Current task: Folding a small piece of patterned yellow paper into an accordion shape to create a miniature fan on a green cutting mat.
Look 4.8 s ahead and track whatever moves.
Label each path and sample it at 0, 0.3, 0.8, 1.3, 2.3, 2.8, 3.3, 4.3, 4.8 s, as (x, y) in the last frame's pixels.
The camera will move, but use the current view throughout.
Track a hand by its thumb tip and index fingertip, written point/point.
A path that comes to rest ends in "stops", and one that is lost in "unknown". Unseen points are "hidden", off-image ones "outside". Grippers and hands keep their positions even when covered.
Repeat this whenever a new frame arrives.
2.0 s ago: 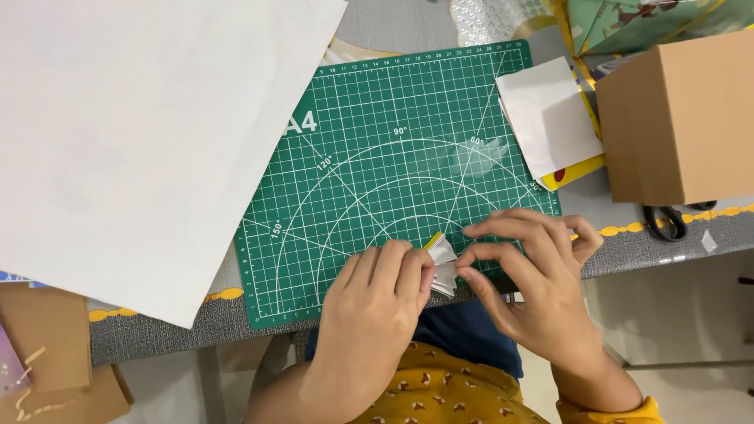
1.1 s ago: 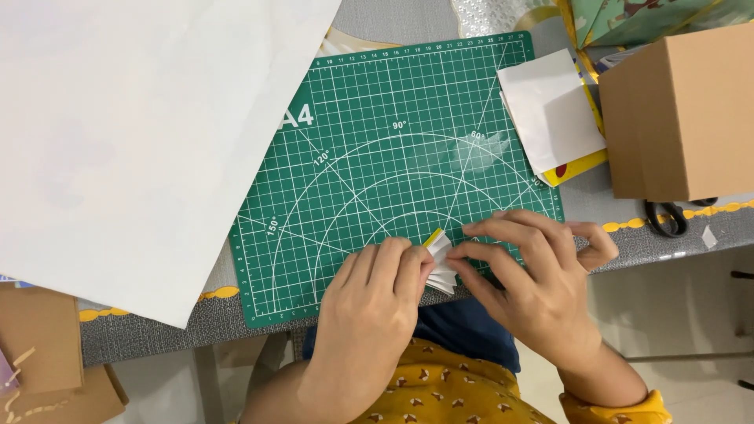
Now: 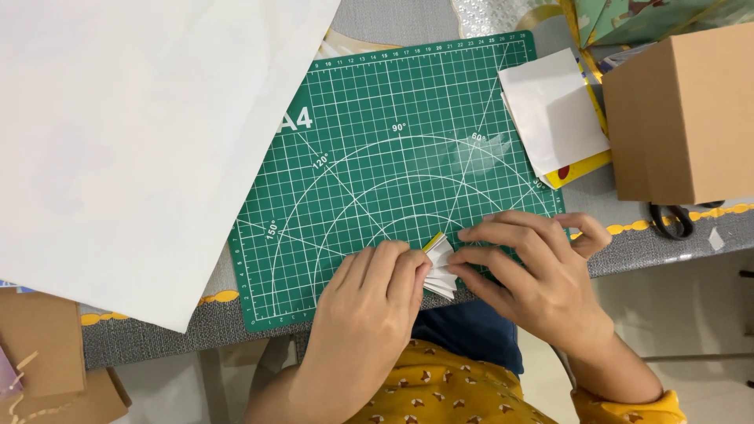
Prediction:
left hand: (426, 268)/(415, 266) (433, 272)/(416, 269) (429, 270)/(418, 252) (409, 272)/(423, 268) (436, 266)/(418, 272) (438, 268)/(418, 269) (438, 269)/(417, 272) (425, 275)/(420, 272) (415, 276)/(424, 274)
right hand: (452, 261)/(462, 254) (452, 262)/(464, 253) (450, 263)/(463, 253) (451, 262)/(463, 255) (471, 249)/(482, 225) (458, 266)/(468, 255) (453, 264)/(466, 253) (463, 262)/(470, 261) (450, 268)/(453, 258)

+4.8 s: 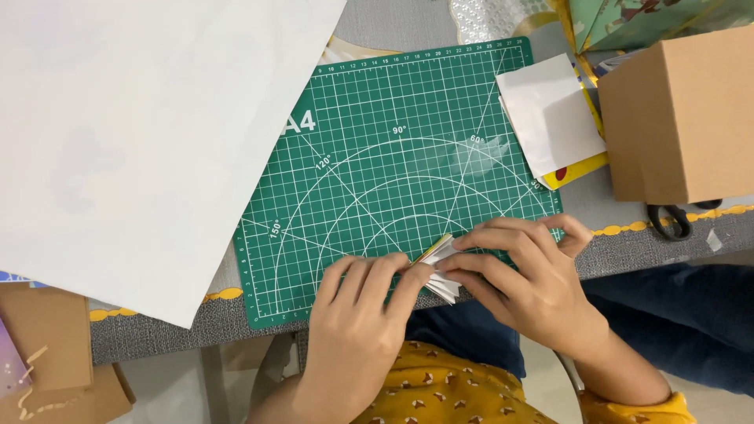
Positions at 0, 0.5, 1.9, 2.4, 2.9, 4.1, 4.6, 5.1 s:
accordion-folded yellow patterned paper: (437, 269) (437, 271) (442, 275) (433, 281) (447, 301) (432, 248) (451, 234) (438, 243)
left hand: (414, 273)/(422, 271) (436, 288)/(421, 271) (436, 290)/(427, 267) (435, 301)/(429, 257) (433, 296)/(432, 292) (440, 279)/(416, 221) (446, 251)/(438, 231) (429, 257)/(415, 236)
right hand: (448, 266)/(451, 256) (445, 272)/(447, 260) (462, 287)/(461, 266) (446, 274)/(455, 276) (443, 307)/(445, 282) (489, 234)/(480, 202) (459, 252)/(463, 215) (455, 259)/(472, 229)

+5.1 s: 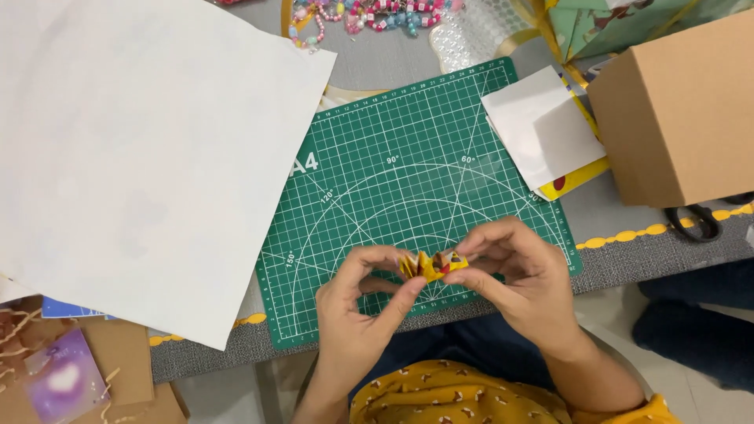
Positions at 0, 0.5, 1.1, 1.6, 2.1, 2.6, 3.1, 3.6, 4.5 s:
accordion-folded yellow patterned paper: (431, 265) (419, 264) (425, 269) (431, 270) (421, 268) (425, 271) (424, 273) (419, 276) (414, 269)
left hand: (419, 280)/(405, 261) (417, 281)/(410, 262) (427, 282)/(424, 255) (420, 283)/(420, 263) (403, 275)/(398, 256) (419, 280)/(414, 258) (403, 274)/(403, 257) (396, 272)/(391, 266) (403, 278)/(398, 259)
right hand: (449, 279)/(462, 249) (443, 275)/(449, 244) (448, 273)/(434, 258) (444, 271)/(440, 247) (440, 273)/(432, 258) (435, 273)/(432, 258) (435, 269)/(439, 262) (433, 274)/(437, 271) (432, 279)/(436, 250)

